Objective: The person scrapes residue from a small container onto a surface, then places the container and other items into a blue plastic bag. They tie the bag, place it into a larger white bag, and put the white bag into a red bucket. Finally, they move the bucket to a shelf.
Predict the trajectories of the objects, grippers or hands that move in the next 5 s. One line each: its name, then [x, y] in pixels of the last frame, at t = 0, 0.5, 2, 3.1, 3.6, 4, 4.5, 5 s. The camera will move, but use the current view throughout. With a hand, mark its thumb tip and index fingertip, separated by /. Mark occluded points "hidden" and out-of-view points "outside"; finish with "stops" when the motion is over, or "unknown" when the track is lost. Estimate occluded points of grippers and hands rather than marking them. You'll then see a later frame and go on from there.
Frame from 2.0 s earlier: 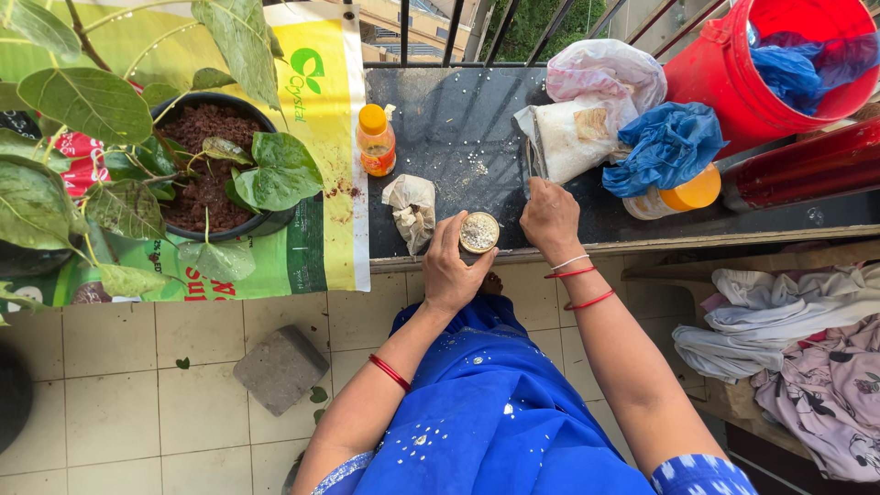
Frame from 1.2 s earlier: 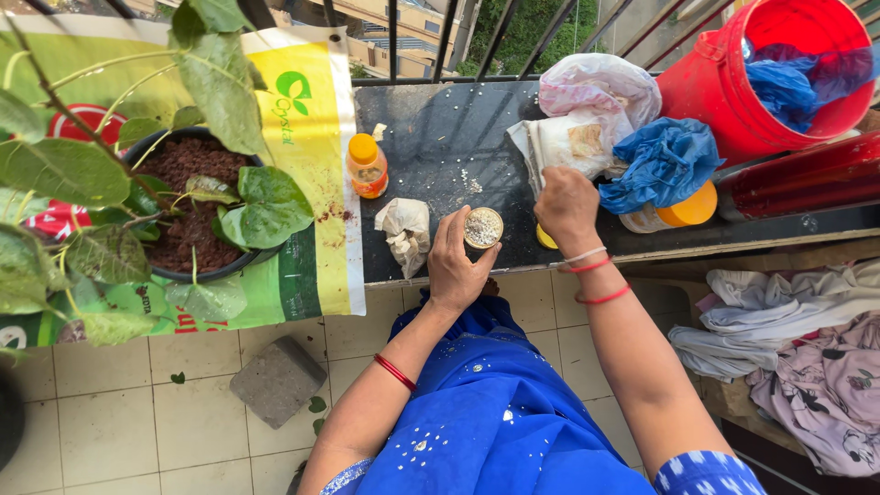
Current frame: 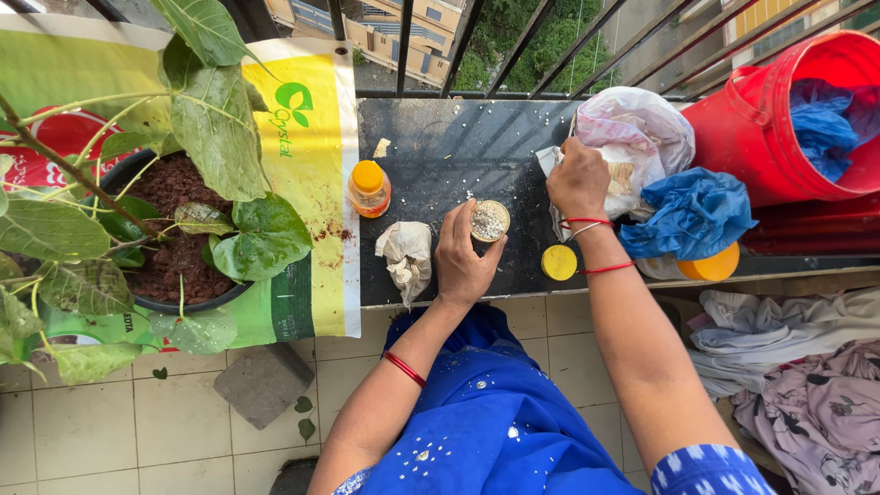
small glass jar: [488, 223] [487, 219] [488, 216] [488, 241] [470, 256] [467, 261] [466, 262] [471, 275]
metal fork: [571, 128] [549, 121] [506, 129] [498, 112] [483, 180] [452, 132] [423, 142] [511, 125]
stained white packet: [605, 184] [607, 176] [586, 119] stops
left hand: [504, 237]/[472, 200] [504, 234]/[471, 197] [504, 229]/[469, 194] [502, 255]/[473, 215] [484, 271]/[456, 231] [481, 275]/[453, 237] [480, 277]/[452, 239] [480, 289]/[459, 251]
right hand: [563, 163]/[564, 154] [546, 159]/[544, 156] [537, 149]/[534, 151] [531, 132]/[524, 129] [522, 189]/[515, 189] [491, 139]/[488, 143] [458, 139]/[463, 145] [536, 142]/[532, 144]

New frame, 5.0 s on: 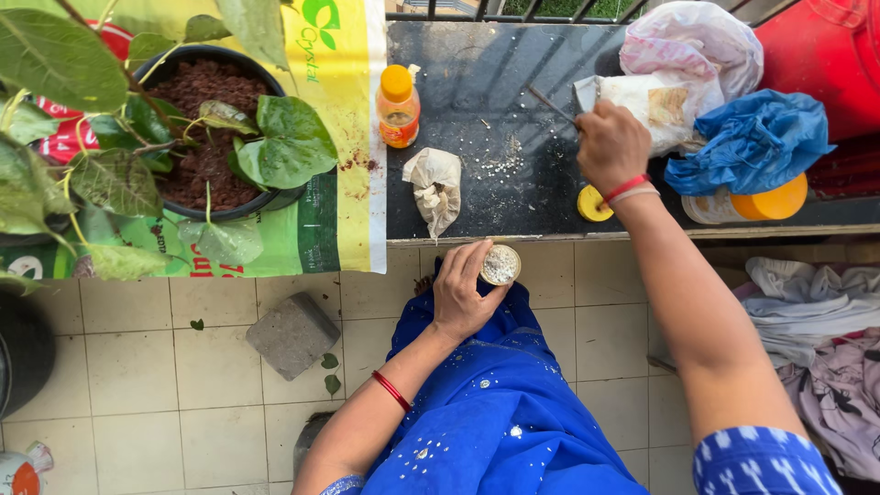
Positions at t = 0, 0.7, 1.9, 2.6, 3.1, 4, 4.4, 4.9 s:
small glass jar: [499, 267] [495, 258] [484, 255] stops
metal fork: [555, 109] [517, 140] [526, 161] [525, 158] [482, 118] [512, 132] [503, 128] [519, 116]
left hand: [508, 281]/[489, 241] [509, 273]/[482, 242] [497, 268]/[470, 240] stops
right hand: [581, 129]/[576, 130] [554, 156]/[547, 157] [549, 190]/[546, 183] [555, 178]/[550, 175] [517, 117]/[512, 118] [548, 129]/[545, 131] [539, 130]/[535, 129] [553, 123]/[550, 125]

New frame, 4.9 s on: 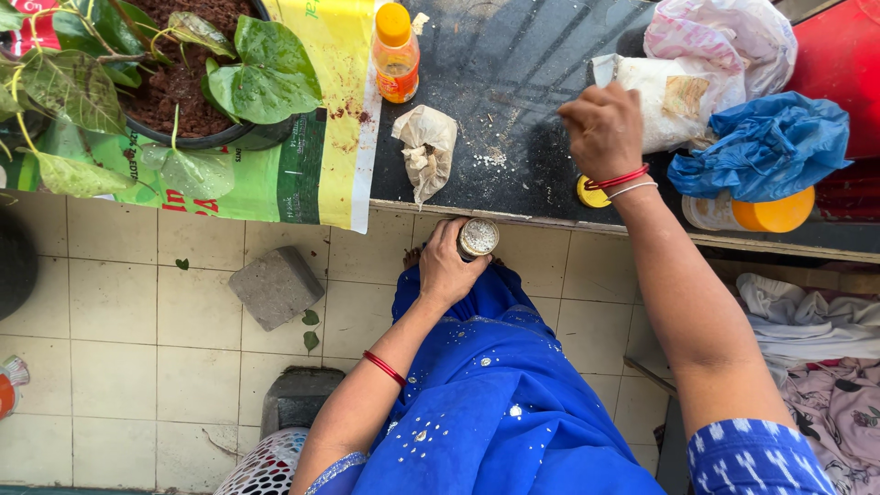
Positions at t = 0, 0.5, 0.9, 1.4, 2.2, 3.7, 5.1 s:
metal fork: [531, 103] [549, 92] [508, 135] [516, 146] [521, 183] [536, 178] [513, 146]
right hand: [564, 115]/[561, 117] [577, 109]/[573, 113] [544, 143]/[540, 142] [546, 156]/[545, 155] [549, 210]/[546, 205] [563, 204]/[562, 197] [544, 160]/[542, 156]

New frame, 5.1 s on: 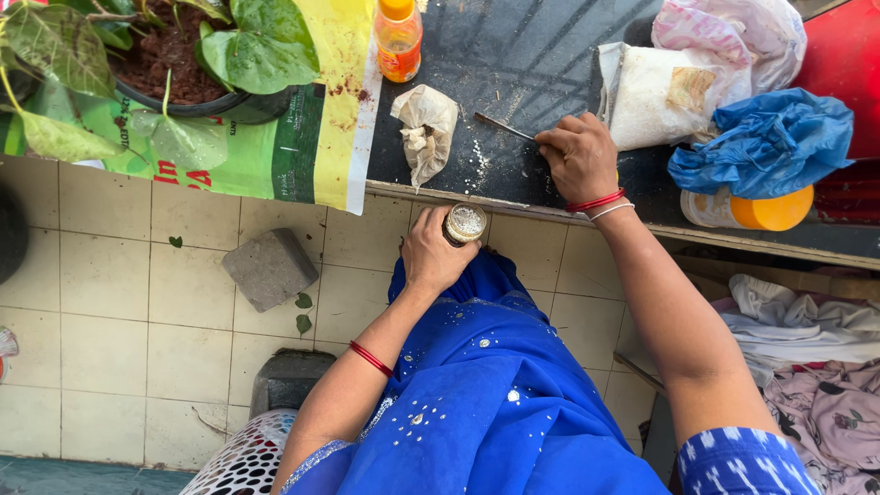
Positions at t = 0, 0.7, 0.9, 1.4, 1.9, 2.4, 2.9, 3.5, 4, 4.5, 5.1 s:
small glass jar: [463, 224] [462, 218] [462, 217] [482, 222] [496, 202] [496, 200] [491, 204] [490, 197] [495, 199] [504, 206] [690, 251]
small yellow lid: [593, 167] [593, 167] [593, 167] [593, 167] [586, 197] [504, 202] [493, 206] [493, 198] [501, 203] [513, 215] [759, 277]
metal fork: [510, 129] [513, 181] [505, 201] [513, 149] stops
left hand: [476, 242]/[453, 214] [475, 235]/[454, 206] [475, 233]/[451, 206] [497, 237]/[471, 199] [507, 216]/[483, 175] [510, 214]/[488, 171] [512, 213]/[489, 174] [505, 201]/[491, 174] [510, 207]/[496, 175] [511, 209]/[500, 180] [632, 204]/[617, 163]
right hand: [542, 145]/[540, 142] [545, 203]/[540, 196] [540, 213]/[533, 207] [535, 173]/[539, 164] [566, 211]/[581, 182] [511, 216]/[500, 176] [506, 224]/[483, 182] [487, 215]/[497, 170] [492, 216]/[515, 180] [497, 212]/[516, 169] [660, 236]/[725, 195]

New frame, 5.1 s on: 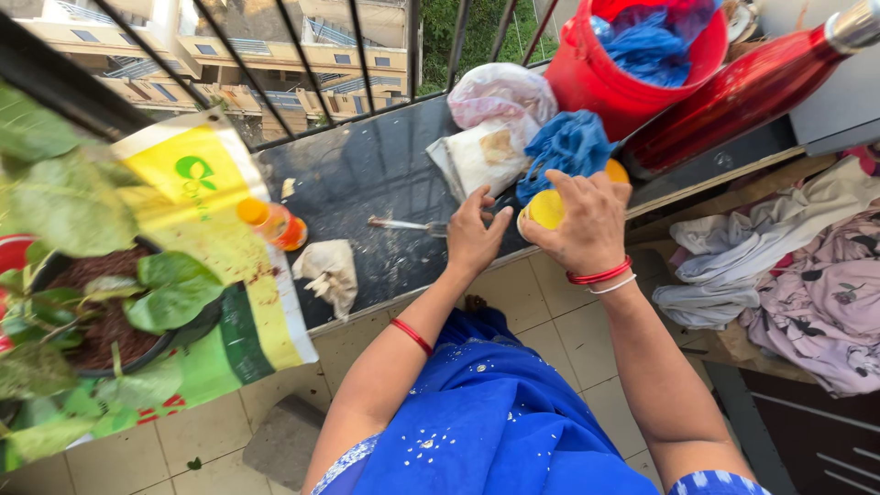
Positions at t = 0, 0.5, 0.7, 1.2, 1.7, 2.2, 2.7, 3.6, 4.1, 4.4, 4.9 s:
small glass jar: [536, 220] [602, 197] [560, 190] [429, 196] [418, 212] [412, 201] [403, 186] stops
small yellow lid: [547, 209] [631, 177] [602, 167] [429, 191] [399, 203] [381, 165] stops
blue plastic bag: [564, 148] [550, 182] [494, 167] [377, 191] [371, 181] [331, 196] [344, 189] [343, 162] [332, 173] [366, 194] [366, 196]
white jar with orange lid: [613, 173] [613, 173] [613, 173] [613, 173] [613, 173] [525, 206] [505, 196] [371, 162] [346, 153] [314, 156] [312, 162]
left hand: [510, 210]/[487, 185] [541, 225]/[533, 227] [481, 216]/[471, 217] [345, 196]/[347, 202] [376, 193]/[359, 180] [405, 200]/[388, 189] [360, 183]/[350, 178] [319, 176]/[323, 166] [343, 171]/[319, 163] [319, 165]/[330, 163] [269, 173]/[311, 163]
right hand: [522, 221]/[548, 175] [562, 213]/[573, 156] [531, 205]/[537, 140] [433, 202]/[442, 162] [435, 232]/[426, 191] [509, 218]/[522, 167] [498, 210]/[508, 146] [375, 184]/[390, 125] [350, 189]/[358, 123] [340, 193]/[323, 130] [364, 210]/[338, 128]

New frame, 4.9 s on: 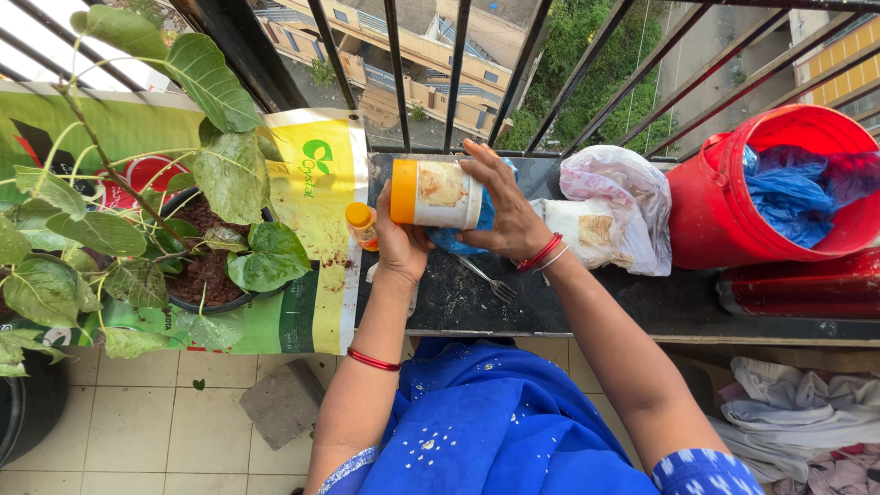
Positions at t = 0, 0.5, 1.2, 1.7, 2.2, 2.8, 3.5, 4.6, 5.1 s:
small glass jar: [526, 244] [526, 244] [526, 244] [526, 244] [516, 233] [448, 192] [505, 211] hidden hidden
small yellow lid: [531, 236] [531, 236] [531, 236] [531, 236] [524, 228] [454, 185] [517, 204] [576, 230] [576, 230]
blue plastic bag: [465, 227] [454, 216] [464, 182] [471, 175] [473, 174] [462, 171] [468, 170] [554, 187] [554, 187]
white jar with orange lid: [436, 194] [490, 179] [485, 169] [496, 159] stops
stained white packet: [579, 232] [579, 232] [579, 232] [579, 232] [579, 232] [579, 232] [579, 232] [579, 232] [619, 215]
white and pink plastic bag: [619, 193] [619, 193] [619, 193] [619, 193] [619, 193] [619, 193] [619, 193] [632, 172] [669, 171]
left hand: [381, 185]/[417, 181] [425, 201]/[410, 173] [442, 214]/[432, 168] [445, 216]/[426, 176] [433, 212]/[415, 172] [440, 217]/[416, 176] [454, 208]/[422, 178] [590, 259]/[573, 223] [592, 257]/[586, 224]
right hand: [459, 239]/[460, 161] [502, 203]/[523, 140] [470, 200]/[490, 155] [511, 186]/[525, 181] [516, 251]/[522, 214] [459, 199]/[456, 168] [513, 223]/[527, 196] [631, 246]/[639, 244] [630, 226]/[637, 232]

